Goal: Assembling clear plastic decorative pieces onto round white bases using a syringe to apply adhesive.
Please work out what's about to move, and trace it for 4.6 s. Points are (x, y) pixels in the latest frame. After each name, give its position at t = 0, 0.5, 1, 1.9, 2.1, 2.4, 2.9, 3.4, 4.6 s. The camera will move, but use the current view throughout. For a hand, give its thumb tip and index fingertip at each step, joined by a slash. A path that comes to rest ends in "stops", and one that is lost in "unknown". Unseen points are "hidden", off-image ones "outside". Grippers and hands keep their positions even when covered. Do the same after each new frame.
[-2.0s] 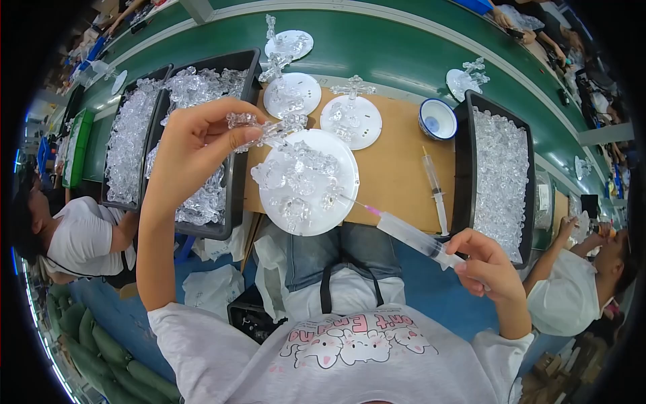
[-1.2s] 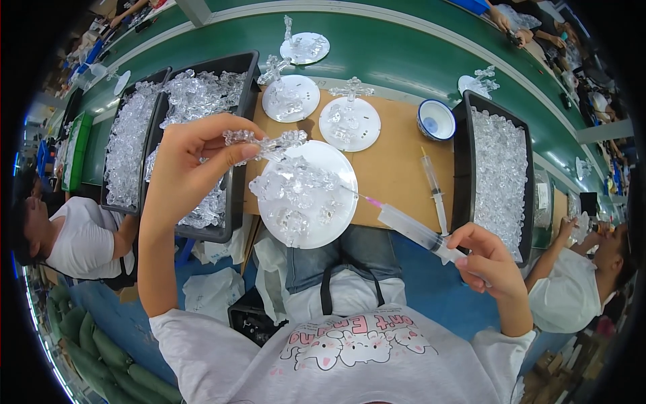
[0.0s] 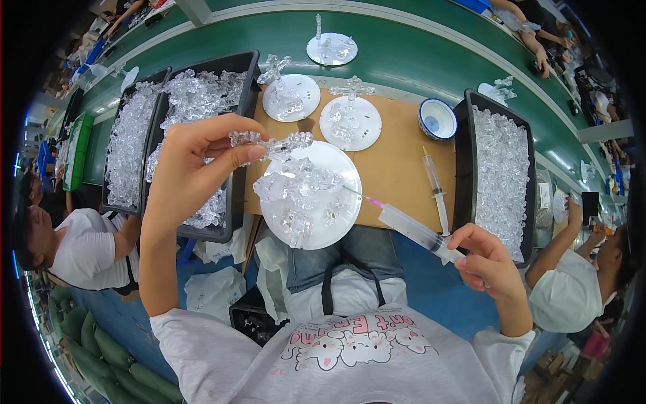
clear cross ornament on round white base: (309, 192) (373, 95) (417, 54) (467, 60) stops
clear cross ornament on round white base: (332, 48) (332, 48) (332, 48) (384, 28) (400, 4) (359, 64) (298, 165) (298, 176) (305, 182)
large syringe with pink needle: (414, 230) (472, 187) (504, 198) (426, 160) (427, 160) (418, 160) (427, 162) (430, 169) (430, 169)
left hand: (258, 149)/(260, 138) (338, 41)/(331, 38) (412, 33)/(412, 32) outside outside (308, 7)/outside (260, 147)/(271, 128) (269, 163)/(278, 150) (186, 190)/(184, 179)
right hand: (458, 265)/(455, 249) (495, 239)/(493, 216) (505, 247)/(508, 229) (409, 181)/(424, 174) (407, 180)/(427, 171) (402, 182)/(428, 169) (408, 187)/(433, 171) (432, 196)/(449, 182) (218, 108)/(220, 100)

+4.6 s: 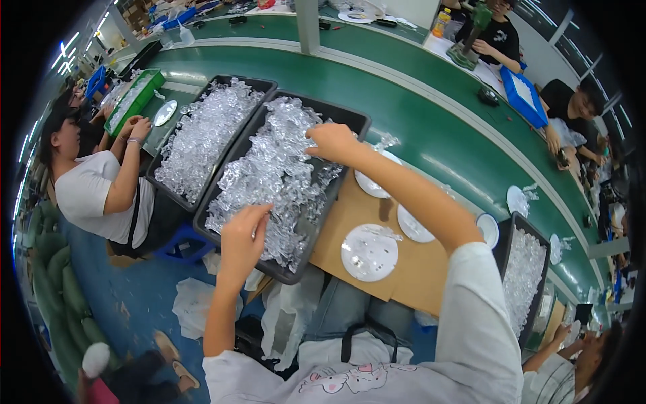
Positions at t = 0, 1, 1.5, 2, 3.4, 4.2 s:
clear plastic figurine: (311, 144) (430, 150) (405, 149) (399, 148) (398, 150) (396, 153)
left hand: (265, 218)/(268, 208) (423, 150)/(432, 133) (380, 139)/(386, 129) (386, 141)/(390, 130) stops
right hand: (309, 149)/(312, 142) (428, 173)/(417, 152) (408, 152)/(408, 147) (402, 151)/(403, 148) (401, 153)/(401, 150) (400, 161)/(401, 152)

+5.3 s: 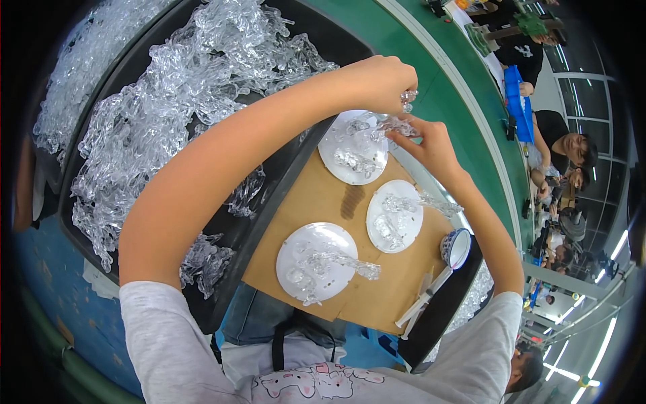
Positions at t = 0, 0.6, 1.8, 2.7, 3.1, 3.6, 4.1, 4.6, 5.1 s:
clear plastic figurine: (398, 127) (393, 134) (389, 161) hidden hidden hidden hidden hidden hidden
clear plastic figurine: hidden hidden hidden (456, 235) (432, 213) (430, 208) (425, 215) stops
left hand: (398, 108)/(398, 96) (395, 110)/(395, 101) (199, 123)/(207, 115) (449, 213)/(462, 195) (426, 195)/(427, 188) (427, 195)/(431, 192) (425, 191)/(431, 190) (432, 192)/(432, 189) (432, 194)/(434, 190)
right hand: (392, 135)/(395, 122) (385, 143)/(383, 129) (480, 264)/(480, 254) (457, 235)/(451, 220) (433, 213)/(427, 208) (424, 213)/(427, 205) (417, 219)/(423, 212) (430, 214)/(427, 207) (423, 218)/(427, 212)

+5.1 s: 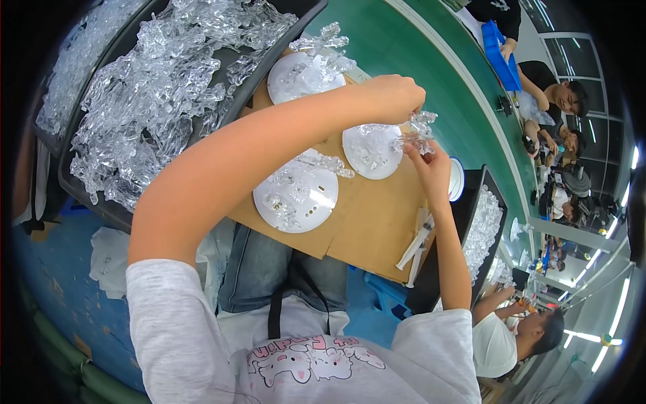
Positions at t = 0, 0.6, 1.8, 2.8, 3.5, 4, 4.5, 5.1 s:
clear plastic figurine: hidden hidden (261, 133) (350, 180) (336, 190) (338, 188) (328, 190) (326, 189)
left hand: (406, 114)/(408, 112) (372, 86)/(385, 78) (246, 109)/(281, 90) (326, 158)/(325, 150) (328, 160)/(332, 149) (326, 159)/(329, 149) (327, 160)/(336, 148) (307, 151)/(321, 137)
right hand: (407, 147)/(411, 144) (399, 150)/(408, 134) (418, 215)/(433, 183) (352, 172)/(352, 168) (339, 183)/(346, 175) (338, 183)/(348, 174) (332, 187)/(342, 176) (432, 241)/(442, 226)

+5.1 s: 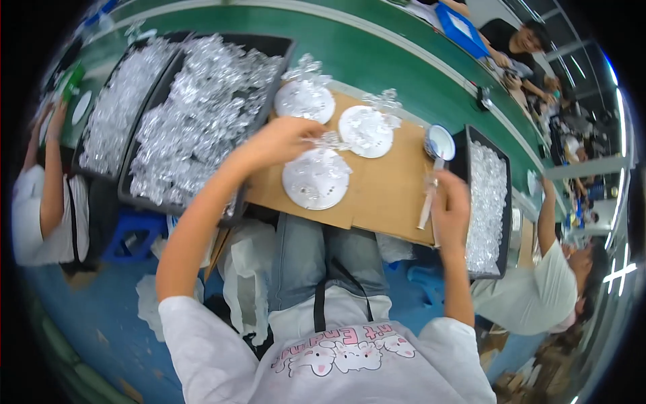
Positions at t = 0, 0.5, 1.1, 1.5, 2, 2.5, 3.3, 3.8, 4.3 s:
small clear plastic piece: hidden hidden (474, 220) (359, 224) (347, 213) (342, 204) (337, 188) stops
small clear plastic piece: hidden hidden (470, 222) (353, 230) (319, 230) (333, 235) hidden hidden hidden
left hand: (316, 141)/(324, 131) (341, 210)/(350, 208) (375, 219)/(389, 220) (344, 211)/(366, 212) (340, 222)/(338, 219) (343, 217)/(347, 215) (334, 228)/(327, 201) (331, 233)/(325, 202) (329, 233)/(321, 199)
right hand: (437, 191)/(440, 175) (463, 221)/(475, 208) (471, 221)/(470, 218) (365, 233)/(365, 215) (354, 224)/(351, 202) (351, 219)/(348, 195) (341, 195)/(343, 187) stops

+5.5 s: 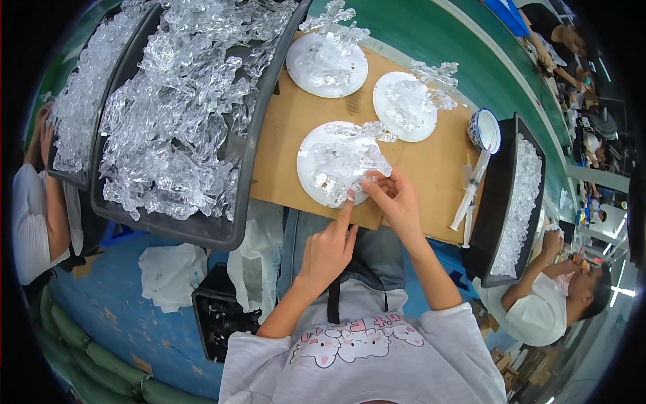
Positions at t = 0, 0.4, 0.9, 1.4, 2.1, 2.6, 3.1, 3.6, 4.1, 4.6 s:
clear cross ornament on round white base: (327, 62) (327, 62) (327, 62) (327, 62) (327, 62) (327, 62) (327, 62) (338, 60) (436, 37) (532, 115)
clear plastic figurine: (347, 40) (347, 40) (347, 40) (347, 40) (347, 40) (347, 40) (347, 40) (346, 41) (443, 10) (549, 56)
small clear plastic piece: hidden hidden (352, 256) (405, 230) (431, 126) (412, 122) hidden hidden hidden hidden
small clear plastic piece: hidden hidden hidden hidden hidden hidden hidden (498, 185) (541, 185) (476, 95)
left hand: (355, 229)/(348, 192) (354, 229)/(346, 198) (345, 241)/(343, 203) (404, 219)/(406, 192) (393, 272)/(370, 203) (337, 271)/(310, 211) (254, 24)/outside (296, 13)/(294, 10) outside outside
right hand: (365, 185)/(369, 177) (365, 183)/(371, 178) (380, 233)/(386, 210) (422, 234)/(426, 217) (435, 129)/(438, 123) (412, 121)/(418, 118) (514, 208)/(513, 203) (494, 182)/(500, 181) (536, 188)/(541, 178) (488, 109)/(478, 84)

